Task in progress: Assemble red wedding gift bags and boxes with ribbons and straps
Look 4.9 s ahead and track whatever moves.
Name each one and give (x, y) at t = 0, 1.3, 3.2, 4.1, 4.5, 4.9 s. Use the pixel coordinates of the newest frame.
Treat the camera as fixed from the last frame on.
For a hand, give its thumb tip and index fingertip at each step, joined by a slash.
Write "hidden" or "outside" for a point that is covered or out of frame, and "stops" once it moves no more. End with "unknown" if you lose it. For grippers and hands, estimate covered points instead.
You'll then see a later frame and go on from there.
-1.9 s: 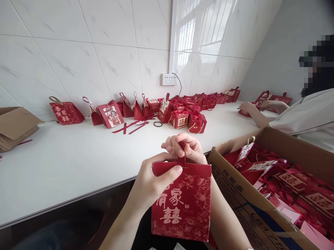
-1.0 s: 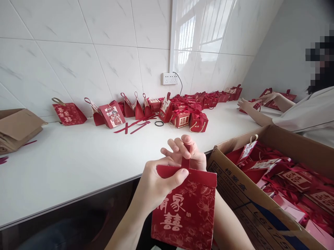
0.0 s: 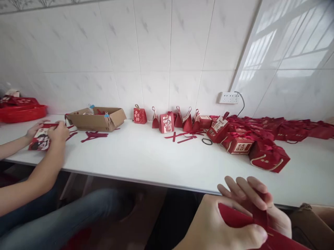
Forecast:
red floral gift bag with red strap: (258, 233) outside outside outside outside (254, 244)
left hand: (261, 235)/(242, 241) (256, 212)/(248, 222) (293, 226)/(292, 233) (268, 209)/(259, 222) (263, 214)/(265, 227) (263, 218)/(263, 223)
right hand: (264, 197)/(262, 198) (265, 183)/(259, 181) (263, 168)/(231, 170) (295, 177)/(264, 174) (271, 199)/(265, 204) (271, 199)/(269, 205)

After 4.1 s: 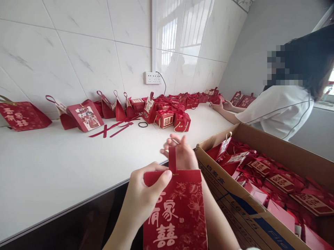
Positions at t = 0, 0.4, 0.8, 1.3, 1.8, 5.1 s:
red floral gift bag with red strap: (175, 210) (168, 211) (165, 206) (163, 204) (159, 205) hidden
left hand: (172, 170)/(169, 183) (171, 174)/(174, 183) (171, 178)/(173, 181) (167, 176)/(168, 184) (163, 172)/(164, 177) unknown
right hand: (185, 136)/(172, 141) (173, 161)/(172, 166) (171, 162)/(172, 167) (170, 161)/(170, 168) (166, 156)/(166, 161) unknown

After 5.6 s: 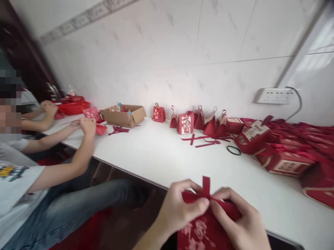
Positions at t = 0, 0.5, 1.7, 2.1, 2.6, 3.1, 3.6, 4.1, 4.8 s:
red floral gift bag with red strap: (205, 226) (205, 233) (206, 167) (206, 152) (208, 152) stops
left hand: (208, 202)/(208, 199) (204, 191)/(205, 194) (208, 145)/(204, 148) (209, 138)/(207, 141) (210, 140)/(208, 140) (212, 141)/(211, 142) (215, 142)/(212, 145) (211, 140)/(212, 139) (211, 140)/(211, 141)
right hand: (210, 198)/(214, 209) (202, 168)/(203, 176) (225, 144)/(211, 146) (212, 137)/(211, 141) (214, 140)/(213, 138) (212, 133)/(212, 136) (215, 134)/(214, 138) (215, 139)/(214, 143) (215, 141)/(213, 143)

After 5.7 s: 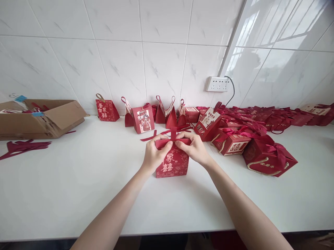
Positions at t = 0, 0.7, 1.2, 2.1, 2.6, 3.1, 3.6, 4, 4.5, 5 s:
left hand: (171, 141)/(169, 144) (172, 141)/(170, 144) (170, 143)/(167, 151) unknown

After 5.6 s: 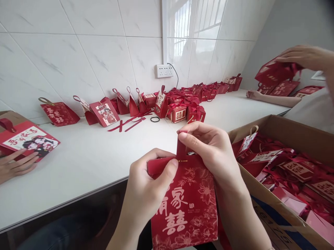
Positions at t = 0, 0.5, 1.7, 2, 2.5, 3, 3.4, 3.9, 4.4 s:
red floral gift bag with red strap: (183, 201) (181, 198) (184, 203) (185, 201) (209, 190) (286, 193) (328, 229) (314, 210) outside
left hand: (177, 158)/(176, 166) (176, 155)/(176, 162) (172, 158)/(172, 152) (174, 158)/(173, 155) (218, 165)/(219, 155) (295, 181)/(293, 168) (319, 166)/(306, 151) (282, 167)/(278, 161) (238, 171)/(250, 171)
right hand: (178, 133)/(180, 136) (174, 133)/(176, 135) (175, 132)/(176, 135) (175, 133)/(177, 135) (244, 170)/(221, 147) outside/(313, 172) outside outside outside

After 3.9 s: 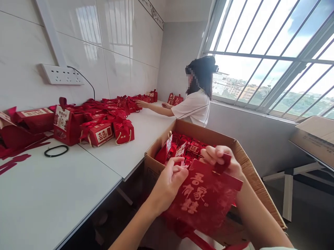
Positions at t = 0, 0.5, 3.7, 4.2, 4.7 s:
red floral gift bag with red strap: (205, 197) (212, 158) (186, 166) (186, 166) hidden
left hand: (187, 168)/(185, 161) (170, 177)/(176, 172) unknown
right hand: (224, 159)/(220, 156) (214, 136)/(214, 135) unknown

